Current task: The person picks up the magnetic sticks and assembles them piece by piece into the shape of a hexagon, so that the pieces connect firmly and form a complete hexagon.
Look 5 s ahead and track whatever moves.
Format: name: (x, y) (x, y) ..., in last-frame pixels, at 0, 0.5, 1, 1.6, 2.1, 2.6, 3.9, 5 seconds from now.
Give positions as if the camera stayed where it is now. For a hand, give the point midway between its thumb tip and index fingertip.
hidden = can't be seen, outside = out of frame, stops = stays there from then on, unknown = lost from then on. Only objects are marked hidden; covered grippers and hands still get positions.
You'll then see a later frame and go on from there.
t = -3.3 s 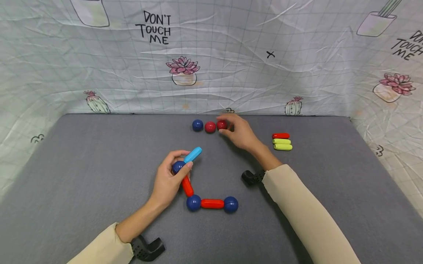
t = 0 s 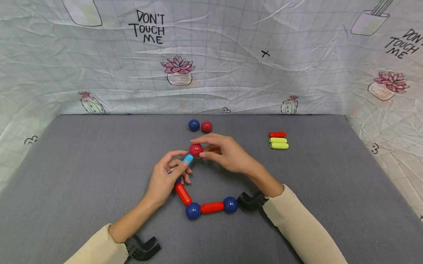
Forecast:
light blue magnetic stick: (186, 164) (186, 164) (184, 165) (181, 166) (182, 168) (181, 169) stops
red magnetic ball: (196, 150) (194, 151) (192, 151) (187, 150) (187, 152) (187, 152) (187, 153) (184, 153)
yellow-green magnetic stick: (280, 146) (280, 146) (280, 146) (280, 146) (280, 146) (279, 148) (214, 148) (200, 149)
right hand: (195, 150) (193, 151) (207, 143) (272, 144) (280, 149) (279, 149) (214, 149) (199, 150)

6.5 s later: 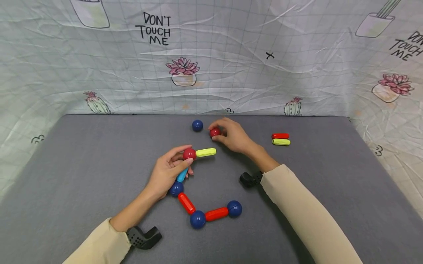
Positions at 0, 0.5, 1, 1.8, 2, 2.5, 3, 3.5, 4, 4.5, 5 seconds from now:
magnetic chain of blue balls and red sticks: (198, 219) (196, 218) (195, 218) (199, 222) (200, 223) (202, 226) (205, 227) (211, 231) (211, 231) (211, 228) (205, 222)
light blue magnetic stick: (184, 172) (182, 172) (182, 171) (172, 180) (171, 182) (166, 190) (167, 192) (172, 195) (172, 196) (171, 195) (161, 194)
red magnetic ball: (190, 154) (189, 153) (188, 153) (174, 160) (174, 164) (165, 172) (167, 175) (172, 177) (172, 179) (170, 178) (159, 178)
red magnetic ball: (215, 133) (225, 137) (224, 147) (204, 144) (200, 145) (188, 147) (188, 148) (190, 149) (194, 152) (190, 150) (175, 148)
yellow-green magnetic stick: (206, 153) (205, 151) (205, 151) (190, 152) (187, 154) (176, 159) (177, 161) (182, 162) (183, 165) (180, 162) (167, 161)
left hand: (190, 154) (189, 153) (188, 153) (185, 153) (184, 151) (180, 150) (182, 150) (185, 151) (188, 155) (184, 153) (170, 152)
right hand: (209, 134) (220, 138) (218, 149) (199, 147) (195, 146) (183, 149) (209, 141) (264, 142) (279, 143) stops

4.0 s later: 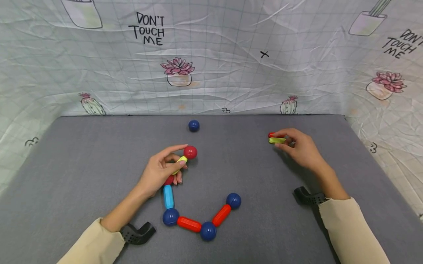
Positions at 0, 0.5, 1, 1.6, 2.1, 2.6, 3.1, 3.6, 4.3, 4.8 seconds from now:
magnetic chain of blue balls and red sticks: (208, 231) (207, 228) (201, 222) (200, 222) (202, 222) (203, 221) (203, 222) (204, 222) (209, 216) (210, 216)
light blue magnetic stick: (169, 197) (167, 195) (157, 195) (158, 194) (161, 193) (160, 193) (161, 193) (158, 200) (157, 208) (158, 210)
red magnetic ball: (168, 180) (166, 178) (155, 179) (156, 178) (159, 177) (159, 177) (160, 178) (152, 184) (147, 195) (147, 196)
red magnetic ball: (190, 153) (186, 150) (171, 148) (175, 150) (177, 149) (178, 149) (178, 150) (169, 152) (157, 157) (162, 160)
yellow-green magnetic stick: (179, 165) (176, 163) (163, 162) (166, 162) (169, 161) (168, 161) (168, 162) (160, 169) (152, 177) (155, 180)
yellow-green magnetic stick: (278, 140) (278, 140) (278, 141) (269, 141) (233, 142) (207, 146) (195, 150) (185, 150) (172, 151) (179, 156)
left hand: (184, 155) (180, 153) (166, 152) (169, 152) (173, 151) (172, 151) (173, 151) (169, 152) (166, 154) (172, 159)
right hand: (275, 142) (276, 143) (276, 143) (267, 142) (230, 144) (204, 148) (191, 151) (182, 150) (170, 152) (200, 132)

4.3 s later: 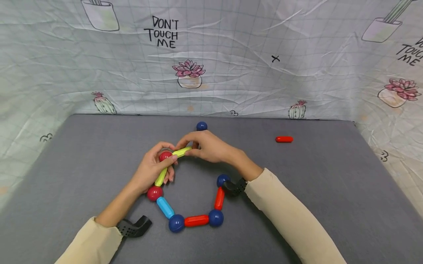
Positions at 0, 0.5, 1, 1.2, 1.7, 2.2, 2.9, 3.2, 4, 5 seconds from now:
yellow-green magnetic stick: (182, 152) (188, 157) (189, 158) stops
dark blue magnetic ball: (202, 127) (202, 127) (202, 127) (202, 128) (205, 135) (211, 145) (207, 157) (204, 158) stops
left hand: (175, 154) (181, 160) stops
right hand: (179, 152) (209, 133) (201, 129) (199, 129) (200, 135) (207, 146) (203, 159) (199, 161) (198, 162) (266, 141)

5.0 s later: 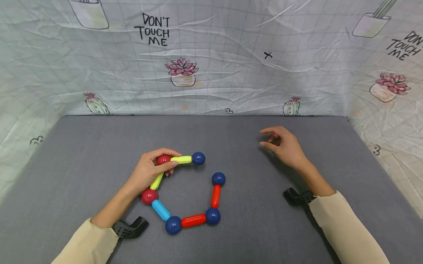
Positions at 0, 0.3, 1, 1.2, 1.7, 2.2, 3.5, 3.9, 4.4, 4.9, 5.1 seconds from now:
magnetic chain of blue balls and red sticks: (213, 216) (213, 216) (213, 216) (213, 216) (213, 216) (213, 217) (212, 216) (212, 215) (217, 214) (228, 212) (229, 211)
light blue magnetic stick: (161, 210) (161, 210) (161, 210) (161, 210) (161, 210) (161, 210) (161, 209) (161, 208) (168, 202) (181, 197) (182, 195)
red magnetic ball: (150, 197) (149, 197) (150, 197) (149, 197) (149, 197) (149, 197) (150, 196) (150, 195) (158, 188) (173, 185) hidden
red magnetic ball: (164, 160) (164, 160) (164, 160) (164, 160) (164, 160) (164, 160) (162, 158) (162, 157) (173, 155) (188, 153) (190, 153)
yellow-green magnetic stick: (157, 180) (157, 180) (157, 180) (157, 180) (157, 180) (157, 180) (156, 179) (156, 178) (167, 170) (182, 165) (183, 166)
yellow-green magnetic stick: (181, 159) (181, 159) (182, 160) (181, 160) (181, 159) (181, 159) (179, 157) (179, 156) (189, 153) (204, 153) (206, 153)
dark blue magnetic ball: (198, 158) (198, 159) (198, 158) (198, 158) (198, 158) (198, 159) (196, 154) (196, 154) (206, 152) (219, 153) (220, 152)
red magnetic stick: (279, 136) (279, 136) (278, 138) (273, 137) (251, 141) (230, 152) (207, 163) (206, 165) (215, 164) (227, 163) (229, 163)
left hand: (177, 160) (177, 161) (177, 161) (177, 161) (176, 160) (176, 161) (175, 158) (175, 158) (177, 156) (189, 157) (187, 162)
right hand: (261, 139) (275, 136) (276, 137) (271, 136) (250, 141) (227, 152) (203, 158) (202, 158) (211, 158) (224, 157) (225, 157)

